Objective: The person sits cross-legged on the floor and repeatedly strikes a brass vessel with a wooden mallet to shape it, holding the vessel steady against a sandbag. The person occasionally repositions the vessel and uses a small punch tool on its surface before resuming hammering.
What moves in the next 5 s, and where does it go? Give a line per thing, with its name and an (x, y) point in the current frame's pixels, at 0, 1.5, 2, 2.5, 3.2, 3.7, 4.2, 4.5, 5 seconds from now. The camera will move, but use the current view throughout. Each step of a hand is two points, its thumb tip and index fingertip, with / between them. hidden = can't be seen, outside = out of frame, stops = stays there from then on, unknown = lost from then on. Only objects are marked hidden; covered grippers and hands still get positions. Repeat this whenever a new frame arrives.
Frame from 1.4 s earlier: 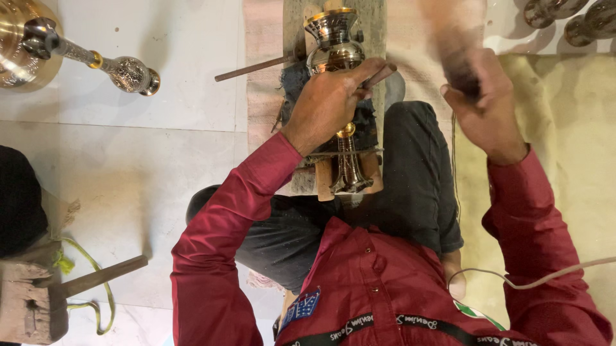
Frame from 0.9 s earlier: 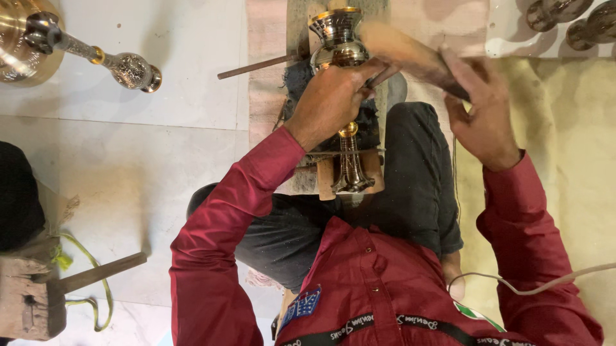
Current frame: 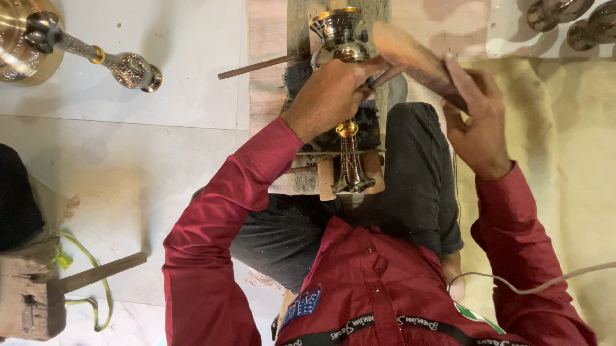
flat wooden mallet: (422, 65) (412, 56) (410, 46) (458, 38) (465, 39) (456, 46) (411, 57) (416, 56) (406, 57)
small metal punch: (379, 79) (361, 79) (366, 77) (371, 78) (374, 79) (376, 80) (378, 81) (382, 80) (348, 83)
left hand: (363, 86)/(392, 55) (362, 97)/(371, 55) (361, 94)/(374, 54) (368, 97)/(378, 56) (367, 97)/(382, 57) (369, 96)/(385, 57) (369, 93)/(390, 58) (372, 94)/(388, 62) (356, 101)/(359, 67)
right hand: (447, 103)/(448, 61) (450, 102)/(448, 58) (456, 84)/(445, 38) (447, 82)/(466, 25) (447, 87)/(447, 65) (448, 92)/(450, 72) (456, 100)/(448, 66) (459, 104)/(454, 62) (446, 99)/(441, 60)

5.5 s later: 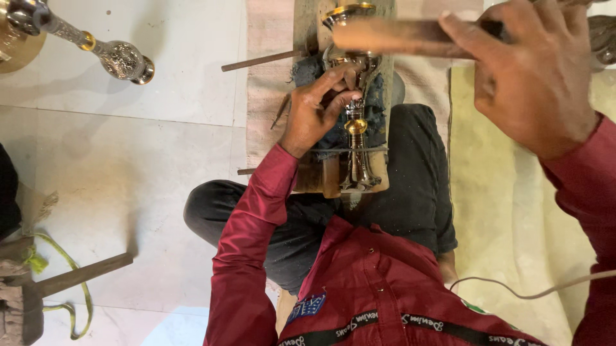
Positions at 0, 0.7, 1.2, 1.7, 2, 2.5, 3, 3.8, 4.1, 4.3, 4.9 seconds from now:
flat wooden mallet: (428, 38) (426, 44) (424, 40) (435, 54) (434, 35) (441, 44) (439, 67) (405, 75) (406, 55) (430, 39) (387, 61)
small metal punch: (349, 79) (353, 77) (355, 78) (355, 82) (359, 78) (360, 80) (357, 78) (353, 74) (358, 75) (359, 75) (364, 76)
left hand: (352, 95)/(354, 62) (355, 94)/(355, 69) (357, 96)/(358, 67) (356, 96)/(360, 75) (357, 98)/(362, 67) (358, 97)/(362, 72) (355, 94)/(363, 67) (357, 89)/(360, 59) (356, 89)/(365, 60) (355, 91)/(364, 60) (361, 92)/(369, 71)
right hand: (485, 58)/(453, 27) (486, 66)/(448, 27) (490, 70)/(458, 30) (504, 63)/(453, 37) (501, 67)/(466, 31) (510, 64)/(474, 36) (505, 75)/(460, 45) (433, 120)/(439, 77) (437, 103)/(438, 56) (450, 97)/(474, 37) (450, 104)/(422, 55)

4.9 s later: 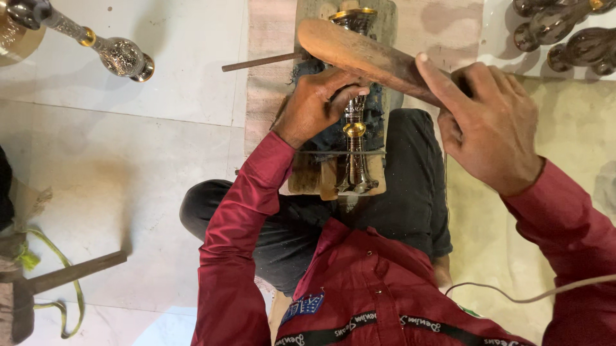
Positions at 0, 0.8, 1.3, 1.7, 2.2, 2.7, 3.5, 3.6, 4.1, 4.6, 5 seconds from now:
flat wooden mallet: (387, 65) (399, 58) (402, 68) (398, 75) (401, 76) (413, 81) (404, 57) (397, 52) (382, 59) (380, 62) (438, 47)
small metal punch: (364, 79) (371, 81) (374, 85) (367, 80) (358, 73) (349, 66) (367, 83) (368, 82) (363, 82) (367, 79) (370, 76)
left hand: (360, 96)/(369, 75) (364, 93)/(380, 62) (360, 96)/(379, 71) (367, 96)/(384, 71) (363, 97)/(383, 83) (353, 84)/(360, 56) (364, 92)/(376, 64) (362, 91)/(375, 62) (353, 91)/(368, 69) (358, 90)/(372, 61) (357, 92)/(375, 59)
right hand: (448, 109)/(422, 60) (454, 114)/(451, 62) (463, 120)/(452, 73) (458, 126)/(448, 80) (458, 128)/(454, 83) (445, 139)/(456, 90) (442, 108)/(436, 65) (440, 103)/(436, 60) (446, 104)/(426, 59) (451, 109)/(431, 64) (451, 100)/(467, 57)

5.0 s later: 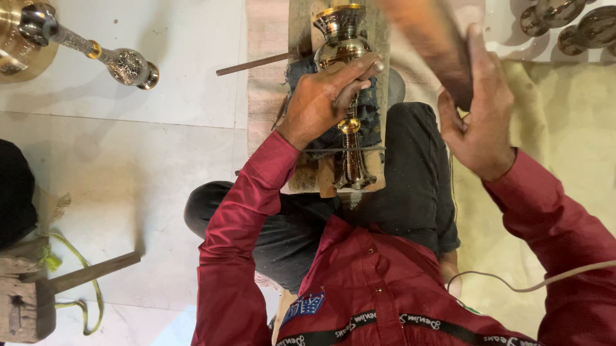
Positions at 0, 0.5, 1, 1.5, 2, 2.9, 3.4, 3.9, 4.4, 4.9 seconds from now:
flat wooden mallet: (435, 38) (443, 44) (431, 48) (408, 53) (432, 50) (408, 67) (395, 75) (395, 53) (335, 72) (329, 88)
small metal punch: (369, 72) (372, 72) (376, 73) (377, 74) (379, 74) (332, 51) (325, 57) (328, 81) hidden hidden
left hand: (357, 89)/(372, 54) (360, 86)/(376, 51) (366, 87)/(382, 49) (365, 89)/(388, 51) (368, 85)/(391, 56) (350, 62)/(353, 29) (341, 74)/(336, 38) (339, 77)/(329, 70) (339, 75)/(321, 65) (341, 81)/(337, 74)
right hand: (452, 92)/(464, 47) (450, 95)/(466, 50) (453, 109)/(467, 54) (457, 108)/(459, 56) (459, 106)/(471, 56) (435, 127)/(446, 76) (418, 132)/(433, 83) (448, 98)/(429, 58) (428, 82)/(381, 58) (413, 86)/(360, 76)

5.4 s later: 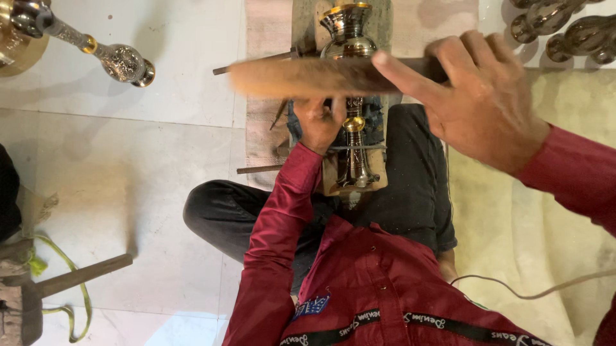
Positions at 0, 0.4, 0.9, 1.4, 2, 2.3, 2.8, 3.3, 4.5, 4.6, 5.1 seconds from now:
flat wooden mallet: (342, 77) (343, 75) (358, 72) (359, 69) (353, 53) (355, 64) (367, 45) (382, 44) (364, 63) (347, 70) (354, 65)
left hand: (345, 82)/(346, 75) (342, 81)/(345, 72) (343, 81)/(345, 73) (342, 80)/(347, 67) (344, 84)/(354, 69) (345, 80)/(356, 68) (346, 80)/(361, 66) (346, 80)/(359, 65) (346, 80)/(349, 69) stops
right hand: (429, 80)/(379, 63) (433, 79)/(388, 63) (448, 77)/(393, 65) (438, 86)/(387, 55) (428, 71)/(397, 38) (432, 80)/(402, 40) (438, 78)/(416, 42) (438, 79)/(434, 44) (449, 90)/(398, 61) (432, 86)/(391, 56) (436, 83)/(402, 57)

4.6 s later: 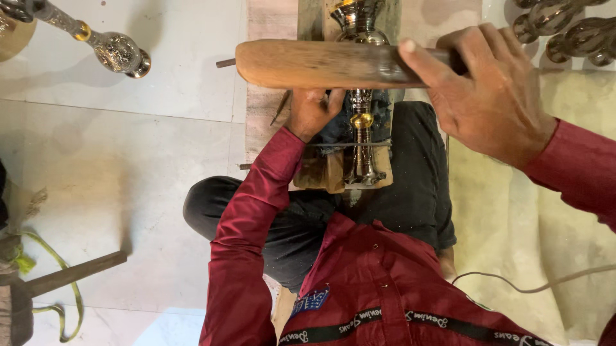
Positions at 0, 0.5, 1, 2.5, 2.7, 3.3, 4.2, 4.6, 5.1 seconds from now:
flat wooden mallet: (354, 65) (360, 61) (368, 65) (371, 43) (363, 47) (381, 45) (407, 68) (421, 56) (461, 55)
small metal punch: hidden hidden hidden hidden hidden (355, 78) (383, 67) (389, 70) (394, 70)
left hand: (348, 76)/(354, 65) (349, 78)/(357, 64) (348, 83)/(355, 65) (352, 78)/(360, 63) (352, 81)/(363, 74) (352, 74)/(365, 67) (369, 75)/(398, 51) (358, 75)/(396, 59) (373, 78)/(404, 58)
right hand: (439, 84)/(401, 52) (442, 81)/(410, 53) (453, 90)/(403, 56) (439, 84)/(428, 48) (437, 83)/(420, 47) (439, 88)/(434, 46) (437, 125)/(446, 76) (443, 110)/(476, 71) (450, 111)/(500, 82)

